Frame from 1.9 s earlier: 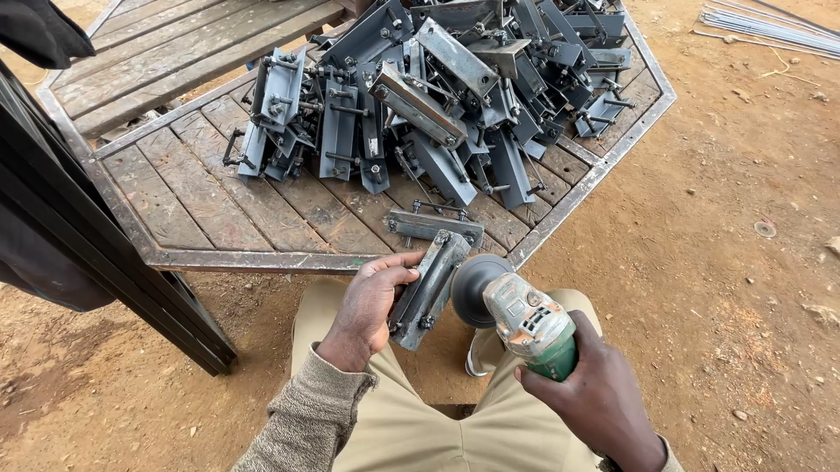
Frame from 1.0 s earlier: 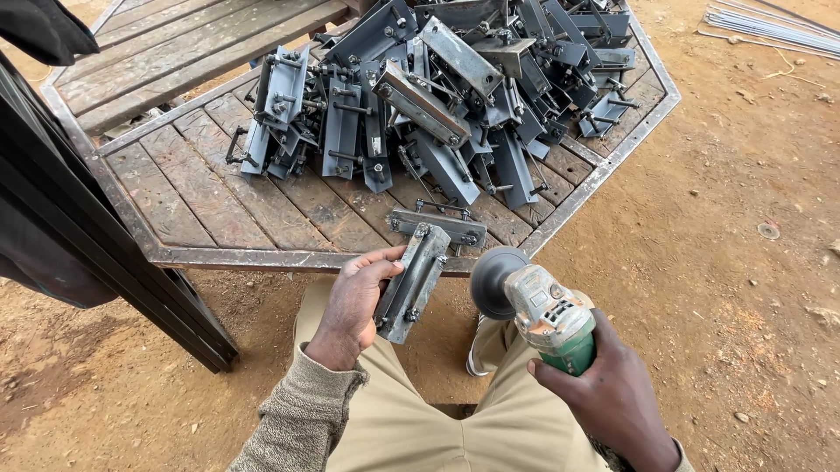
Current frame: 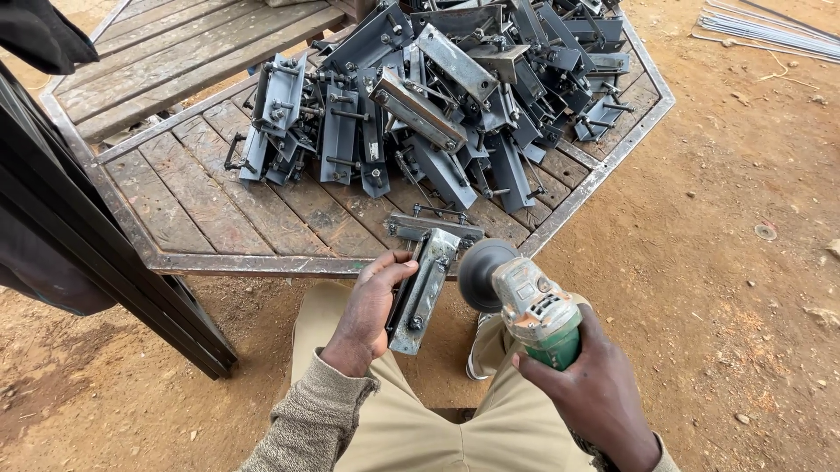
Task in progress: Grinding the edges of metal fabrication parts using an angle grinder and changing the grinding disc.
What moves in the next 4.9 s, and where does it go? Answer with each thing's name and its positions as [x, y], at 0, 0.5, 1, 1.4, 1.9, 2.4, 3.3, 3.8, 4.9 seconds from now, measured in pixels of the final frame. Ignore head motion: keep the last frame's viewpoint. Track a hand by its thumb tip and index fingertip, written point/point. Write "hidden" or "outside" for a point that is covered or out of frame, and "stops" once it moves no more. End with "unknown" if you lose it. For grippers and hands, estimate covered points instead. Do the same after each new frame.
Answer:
green angle grinder: [542, 323] [537, 318] [538, 319] [538, 318] [541, 318] [547, 322] [517, 325] [513, 321] [517, 302]
steel angle bracket with bolts: [423, 291] [421, 308] [421, 309] [423, 314] [422, 318] [429, 321] [424, 241] [426, 247] [427, 236]
left hand: [413, 262]/[417, 258] [425, 281]/[433, 278] [424, 283]/[430, 277] [424, 289]/[434, 280] [425, 291]/[436, 283] [435, 289]/[441, 282] [410, 238]/[412, 210] [411, 244]/[417, 215] [416, 232]/[429, 209]
right hand: [519, 358]/[543, 318] [516, 351]/[543, 316] [517, 351]/[545, 319] [516, 352]/[543, 317] [521, 352]/[549, 324] [528, 351]/[558, 324] [491, 362]/[506, 315] [487, 356]/[502, 308] [490, 331]/[498, 298]

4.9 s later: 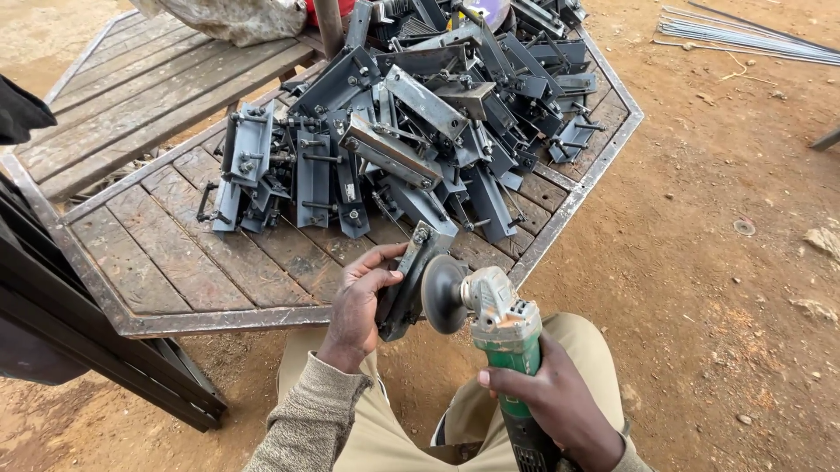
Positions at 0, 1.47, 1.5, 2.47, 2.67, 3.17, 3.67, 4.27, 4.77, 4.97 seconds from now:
green angle grinder: [508, 341] [506, 354] [507, 355] [478, 360] [494, 364] [504, 353] [520, 340] [538, 303] [546, 312] [537, 309]
steel angle bracket with bolts: [411, 278] [408, 280] [409, 280] [373, 260] [403, 277] [413, 268] [308, 257] [300, 265] stops
left hand: [399, 274]/[411, 249] [395, 277]/[405, 249] [395, 277]/[405, 249] [361, 272]/[377, 254] [390, 279]/[397, 252] [392, 272]/[397, 245] [301, 248]/[299, 237] [516, 457]/[498, 394] [511, 463]/[491, 393] [496, 448]/[498, 384]
right hand: [483, 375]/[489, 336] [479, 388]/[489, 340] [479, 386]/[490, 337] [487, 411]/[496, 367] [471, 415]/[485, 365] [479, 402]/[500, 358] [484, 382]/[498, 349] [515, 299]/[514, 305] [522, 300]/[520, 298] [519, 305]/[515, 302]

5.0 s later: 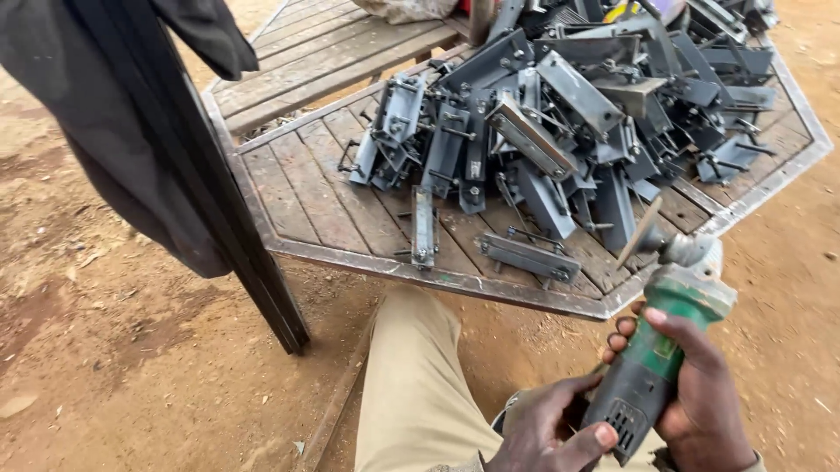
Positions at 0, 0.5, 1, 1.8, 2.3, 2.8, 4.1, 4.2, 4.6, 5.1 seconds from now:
green angle grinder: [673, 321] [607, 331] [573, 328] [584, 344] [584, 345] [584, 342] [582, 343] [581, 346] [592, 349] [584, 353]
left hand: [612, 434]/[610, 383] [607, 429]/[597, 380] [573, 431]/[566, 381] [573, 442]/[560, 376] [576, 443]/[560, 382] [574, 439]/[562, 396] [585, 452]/[559, 409] [586, 455]/[564, 400] [599, 461]/[556, 389] [587, 458]/[552, 413]
right hand: [647, 315]/[639, 311] [595, 322]/[584, 323] [627, 284]/[555, 300] [626, 296]/[574, 300] [625, 298]/[576, 302] [622, 297]/[574, 301] [580, 329]/[554, 334] [570, 335]/[555, 338] [573, 341]/[563, 349] [610, 317]/[604, 305]

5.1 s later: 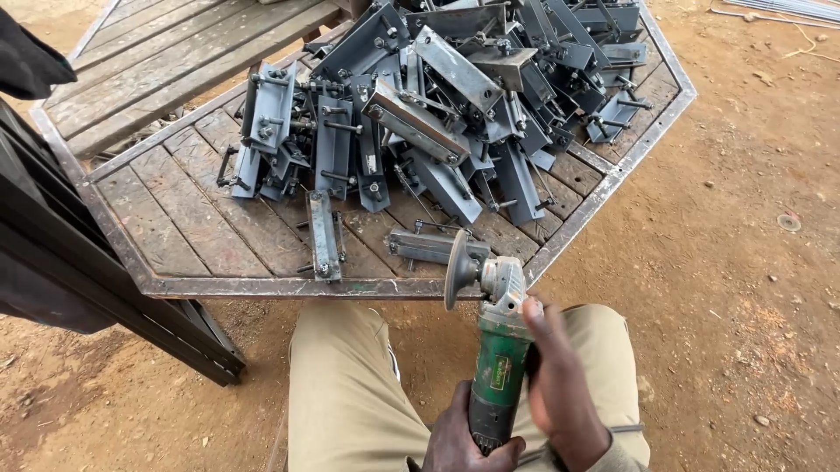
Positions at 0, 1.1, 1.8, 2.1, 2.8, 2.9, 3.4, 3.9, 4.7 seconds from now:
green angle grinder: [503, 341] [521, 334] [524, 335] [525, 335] [523, 336] [526, 337] [529, 335] [511, 351] [507, 399]
left hand: [520, 442]/[486, 401] [525, 431]/[488, 382] [516, 409]/[490, 382] [513, 409]/[490, 380] [515, 407]/[490, 382] [518, 409]/[492, 380] [516, 415]/[476, 373] [518, 449]/[470, 381] [430, 312]/[477, 271]
right hand: [514, 309]/[513, 290] [494, 257]/[492, 256] [490, 265]/[487, 255] [488, 267]/[485, 257] [488, 270]/[488, 263] [491, 271]/[490, 263] [497, 275]/[493, 252] [544, 285]/[484, 298] [531, 338]/[489, 327]

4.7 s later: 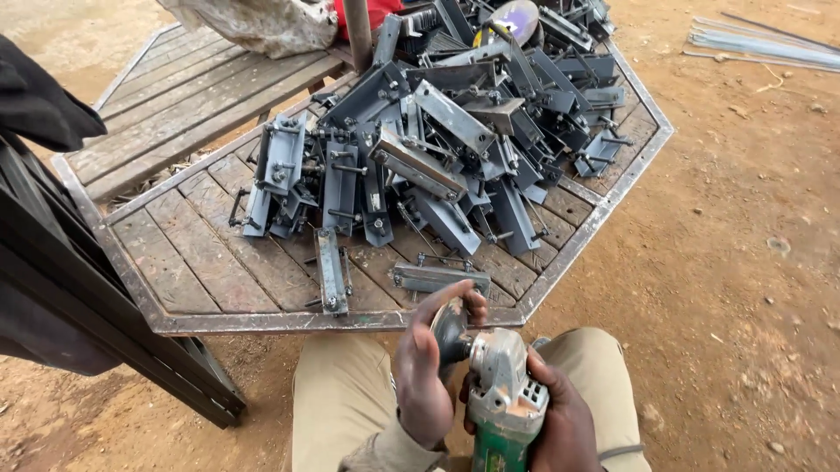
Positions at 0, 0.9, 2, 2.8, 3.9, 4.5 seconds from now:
green angle grinder: [505, 413] [498, 459] [522, 432] [505, 422] [457, 413] [467, 391]
left hand: [429, 327]/[471, 289] [409, 345]/[462, 325] outside/[448, 396] [446, 468]/[433, 379] [395, 339]/[397, 406] [396, 355]/[428, 353]
right hand: [527, 355]/[487, 346] [521, 400]/[500, 384] [531, 388]/[479, 400] [524, 379]/[478, 366] [481, 392]/[477, 399] [496, 368]/[494, 370]

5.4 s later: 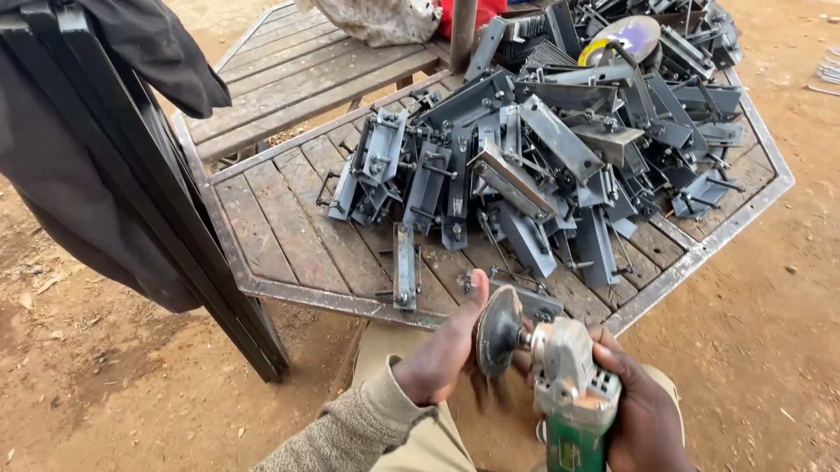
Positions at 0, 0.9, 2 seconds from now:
left hand: [478, 274]/[542, 340] [516, 418]/[500, 285] [463, 355]/[490, 295]
right hand: [595, 349]/[568, 342] [580, 342]/[542, 328] [585, 347]/[540, 350]

